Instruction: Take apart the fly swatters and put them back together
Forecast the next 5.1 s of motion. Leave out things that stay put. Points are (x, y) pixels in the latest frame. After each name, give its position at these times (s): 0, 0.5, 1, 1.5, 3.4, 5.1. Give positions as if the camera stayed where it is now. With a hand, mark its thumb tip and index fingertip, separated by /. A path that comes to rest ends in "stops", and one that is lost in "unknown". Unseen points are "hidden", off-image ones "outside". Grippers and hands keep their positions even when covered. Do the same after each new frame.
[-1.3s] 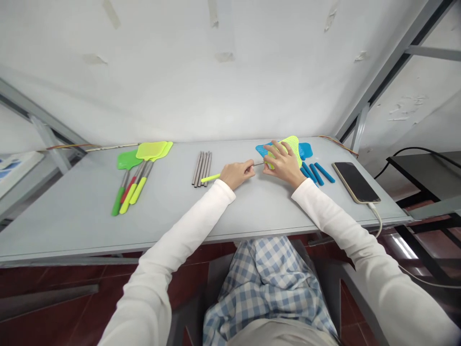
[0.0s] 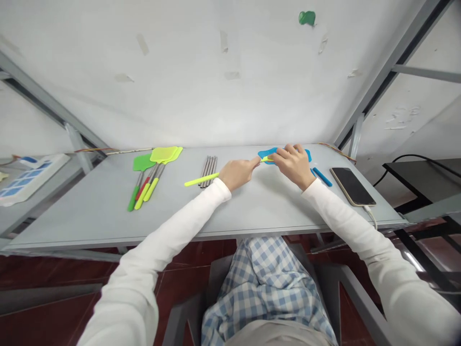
yellow swatter head: (272, 158) (299, 137) (283, 148) (273, 154) stops
telescopic metal rod: (241, 168) (244, 171) (232, 222) (238, 188) (257, 157) (239, 168)
yellow handle grip: (200, 180) (187, 203) (183, 295) (227, 250) (254, 179) (230, 183)
left hand: (256, 168)/(256, 166) (251, 172)/(250, 178) (242, 205)/(232, 219) (240, 178)/(237, 189) (261, 182)/(258, 186) (233, 188)/(234, 172)
right hand: (273, 161)/(268, 159) (289, 146)/(286, 147) unknown

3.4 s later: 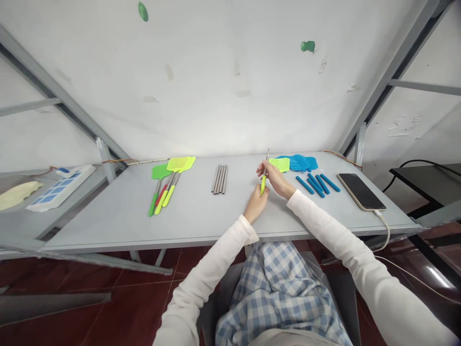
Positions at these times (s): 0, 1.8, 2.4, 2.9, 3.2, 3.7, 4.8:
telescopic metal rod: (267, 163) (249, 174) (229, 170) (230, 173) (227, 175) (222, 172) (219, 176)
yellow handle grip: (263, 185) (241, 189) (284, 181) (290, 180) (293, 179) (299, 178) (299, 178)
yellow swatter head: (179, 164) (179, 164) (179, 164) (179, 164) (179, 164) (179, 164) (203, 151)
telescopic metal rod: (176, 179) (176, 179) (176, 179) (176, 179) (176, 179) (176, 179) (190, 169)
left hand: (270, 187)/(267, 191) (244, 193)/(243, 178) (247, 178)/(246, 167) (238, 182)/(237, 179) (228, 183)/(225, 174) (221, 174)/(218, 171) (195, 170)/(195, 165)
right hand: (261, 159)/(261, 168) (262, 166)/(263, 167) (278, 173)/(277, 170) (293, 176)/(290, 172) (282, 175)/(282, 169) (278, 172)/(279, 169) (272, 169)/(272, 165)

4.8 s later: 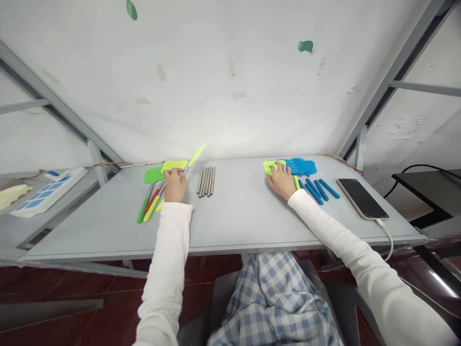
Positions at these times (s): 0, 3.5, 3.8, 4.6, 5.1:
yellow swatter head: (197, 155) (273, 157) (273, 162) (271, 160) (271, 156)
telescopic metal rod: (183, 174) (265, 190) stops
yellow handle grip: (161, 204) (259, 216) (260, 215) (260, 214) (262, 211)
left hand: (189, 175)/(189, 169) (269, 177)/(269, 188) stops

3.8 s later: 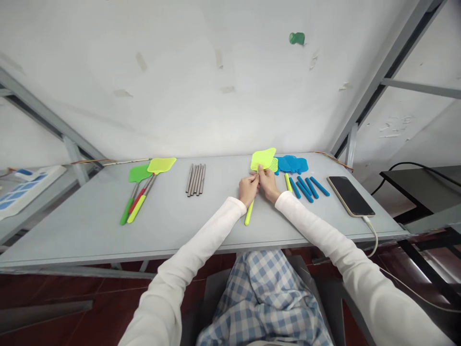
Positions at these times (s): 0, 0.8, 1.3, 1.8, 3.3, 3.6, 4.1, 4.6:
yellow swatter head: (263, 160) (260, 158) (260, 155) (258, 154) (263, 157) (262, 155) (268, 148) (259, 147)
yellow handle grip: (249, 214) (249, 214) (251, 211) (251, 211) (248, 214) (247, 212) (249, 219) (245, 224)
left hand: (262, 174)/(259, 185) (260, 176)/(260, 186) (260, 173)/(260, 184) (259, 173)/(259, 185) (261, 177)/(262, 185) (260, 173)/(262, 182) (265, 177)/(265, 188) (264, 162)/(262, 168)
right hand: (257, 162)/(254, 168) (252, 166)/(258, 170) (258, 161)/(253, 170) (253, 166)/(259, 163) (254, 165)/(264, 159) (260, 158)/(254, 167) (268, 153)/(264, 155) (260, 149)/(255, 158)

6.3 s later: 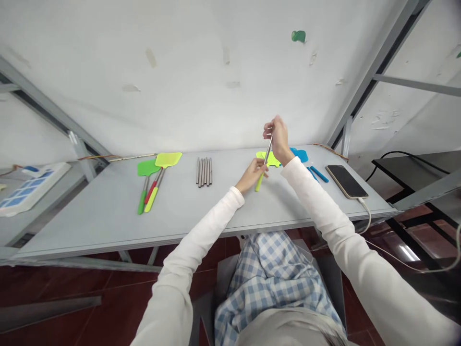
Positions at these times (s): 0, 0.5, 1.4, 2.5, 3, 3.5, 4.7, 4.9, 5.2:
telescopic metal rod: (269, 149) (255, 164) (248, 165) (291, 147) (245, 173) (225, 165) (209, 173) stops
yellow handle grip: (260, 180) (250, 174) (257, 173) (249, 195) (230, 172) (275, 172) hidden hidden (294, 174)
left hand: (267, 165)/(265, 162) (261, 169)/(260, 169) (234, 141)/(241, 153) (250, 186)/(245, 198) (230, 181)/(232, 171) (239, 175)/(241, 168) (196, 176)/(197, 165) (169, 185)/(160, 178) (166, 186)/(163, 181)
right hand: (276, 112)/(269, 127) (270, 141)/(260, 147) (254, 174)/(254, 175) (293, 120)/(299, 131) (248, 160)/(247, 160) (271, 160)/(273, 156) (280, 170)/(275, 168) (274, 166)/(272, 163) (276, 167)/(272, 166)

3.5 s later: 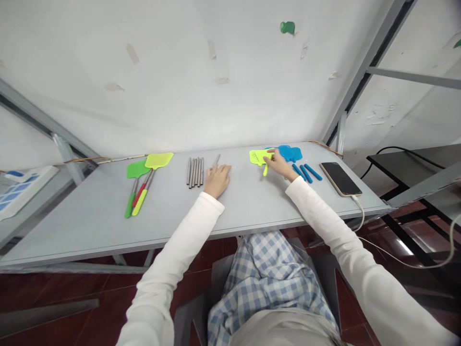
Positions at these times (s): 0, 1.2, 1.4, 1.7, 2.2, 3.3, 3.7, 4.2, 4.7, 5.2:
telescopic metal rod: (217, 164) (201, 173) stops
yellow handle grip: (266, 170) hidden hidden (284, 171) stops
yellow fly swatter: (149, 181) (149, 181) (149, 179) (156, 182) (221, 164) (250, 175) (256, 174) (255, 173) (252, 176) (249, 179)
left hand: (231, 174)/(233, 167) (186, 176)/(187, 164) (159, 186)/(150, 179) (157, 187)/(154, 182) (214, 173)/(219, 165) (256, 164)/(261, 160) (263, 168)/(258, 159) (257, 164)/(261, 165) (255, 166)/(256, 168) (254, 169)/(250, 171)
right hand: (264, 158)/(266, 154) (273, 168)/(269, 165) (267, 164)/(265, 161) (269, 165)/(265, 163) (259, 164)/(263, 144) (263, 155)/(261, 146) (259, 154)/(262, 151) (259, 156)/(261, 156) (255, 159)/(258, 161) (254, 156)/(259, 164)

